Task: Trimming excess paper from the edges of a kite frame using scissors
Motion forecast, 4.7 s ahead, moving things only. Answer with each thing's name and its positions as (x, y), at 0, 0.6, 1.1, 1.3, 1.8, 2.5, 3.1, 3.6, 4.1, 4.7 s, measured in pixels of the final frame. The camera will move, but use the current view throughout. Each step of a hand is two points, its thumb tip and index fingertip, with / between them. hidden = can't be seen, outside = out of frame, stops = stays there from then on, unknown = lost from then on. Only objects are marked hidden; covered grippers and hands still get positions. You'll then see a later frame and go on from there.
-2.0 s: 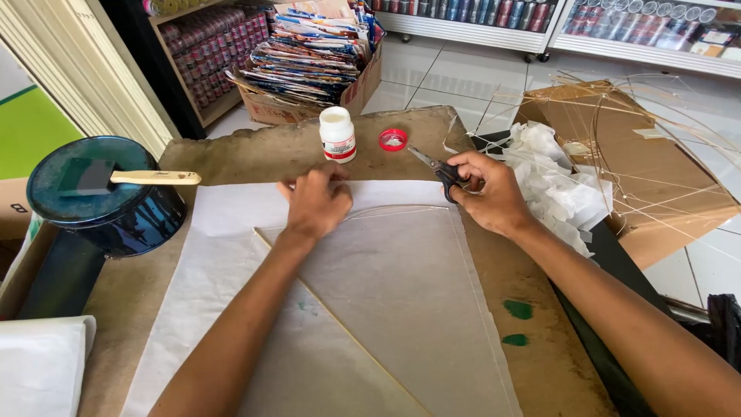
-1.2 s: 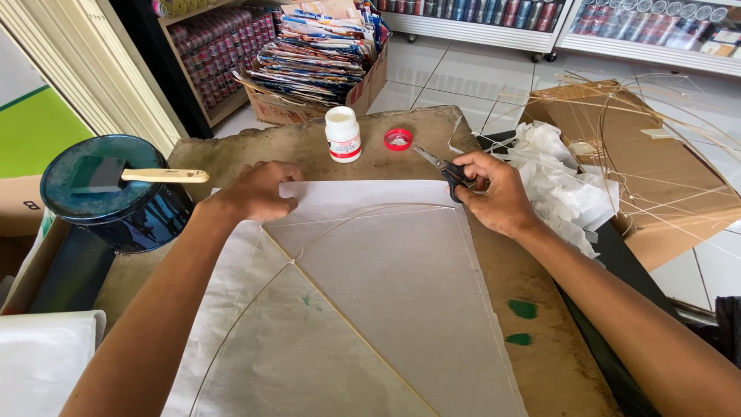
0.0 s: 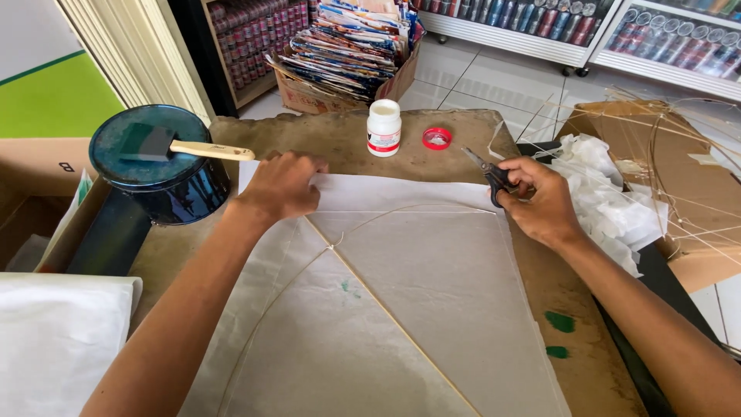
black-handled scissors: (491, 174) (491, 174) (495, 170) (500, 166) (514, 175) (523, 207) (522, 210) (516, 208) stops
left hand: (312, 190)/(319, 184) (421, 189)/(423, 173) (430, 189)/(432, 176) (430, 188)/(429, 183) (436, 189)/(431, 190) stops
right hand: (496, 197)/(494, 169) (494, 195)/(494, 168) (498, 194)/(500, 166) (501, 190)/(502, 164) (518, 205)/(517, 177) (535, 232)/(530, 198) (546, 235)/(531, 197) (537, 231)/(526, 196) stops

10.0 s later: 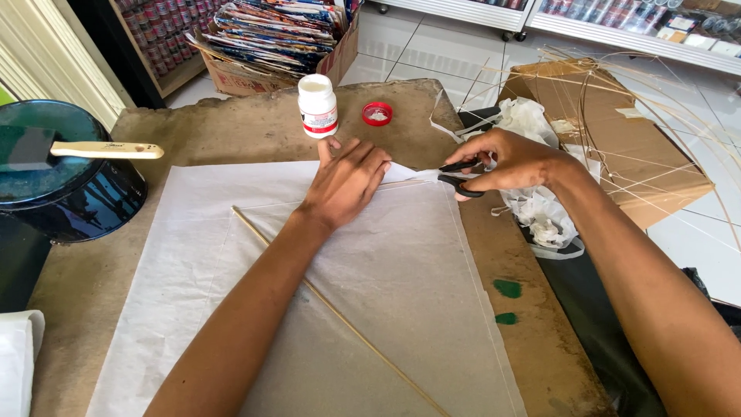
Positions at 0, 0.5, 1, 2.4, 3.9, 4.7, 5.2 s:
left hand: (384, 167)/(380, 168) (385, 171)/(384, 170) (380, 174)/(381, 171) (370, 173)/(387, 175) (370, 171)/(388, 172) (369, 172)/(387, 173) (365, 174)/(387, 173)

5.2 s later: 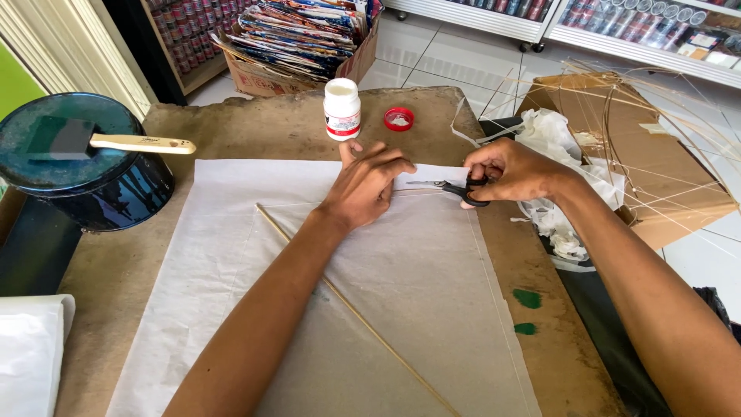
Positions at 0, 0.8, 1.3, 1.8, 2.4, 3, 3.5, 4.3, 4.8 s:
black-handled scissors: (452, 188) (447, 186) (445, 185) (443, 185) (440, 186) (437, 185) (434, 185) (430, 185) (426, 186)
right hand: (469, 202)/(462, 187) (466, 202)/(456, 186) (462, 204)/(454, 184) (459, 206)/(455, 188) (454, 205)/(445, 188) (453, 205)/(440, 186) (451, 204)/(440, 187) (447, 202)/(441, 188) (440, 202)/(427, 178)

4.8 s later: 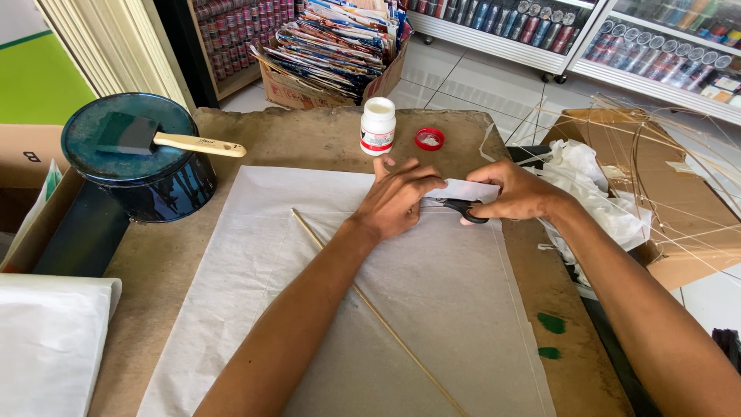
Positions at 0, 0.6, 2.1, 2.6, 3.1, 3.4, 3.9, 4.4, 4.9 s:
left hand: (416, 193)/(441, 192) (413, 195)/(441, 191) (390, 152)/(403, 140) (368, 177)/(377, 157) (369, 181)/(375, 173) (383, 194)/(385, 187) (382, 195)/(390, 194) (376, 191)/(393, 191) (380, 190)/(397, 191)
right hand: (467, 221)/(455, 197) (459, 221)/(452, 201) (453, 222)/(448, 203) (453, 221)/(447, 200) (454, 224)/(444, 197) (451, 224)/(441, 191) (456, 224)/(441, 193) (454, 224)/(451, 202) (456, 229)/(449, 203)

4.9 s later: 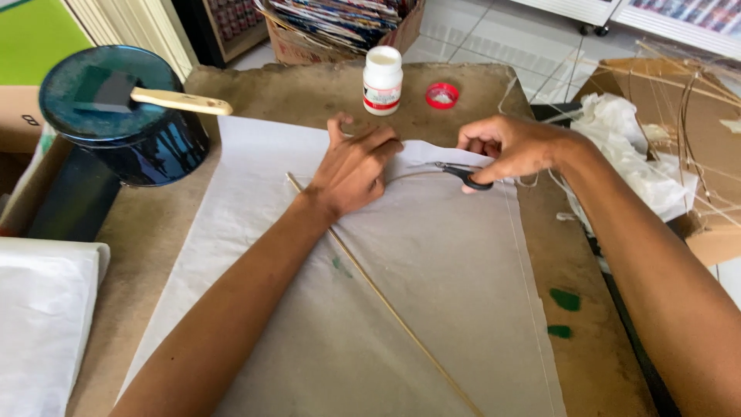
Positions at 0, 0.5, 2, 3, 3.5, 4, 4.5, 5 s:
black-handled scissors: (454, 170) (461, 170) (455, 170) (445, 170) (440, 169) (431, 169) (425, 168) (419, 168)
right hand: (465, 197)/(459, 167) (478, 192)/(461, 157) (469, 188)/(465, 172) (460, 187)/(450, 168) (456, 185)/(448, 169) (447, 183)/(439, 167) (439, 184)/(433, 166) (432, 185)/(420, 159)

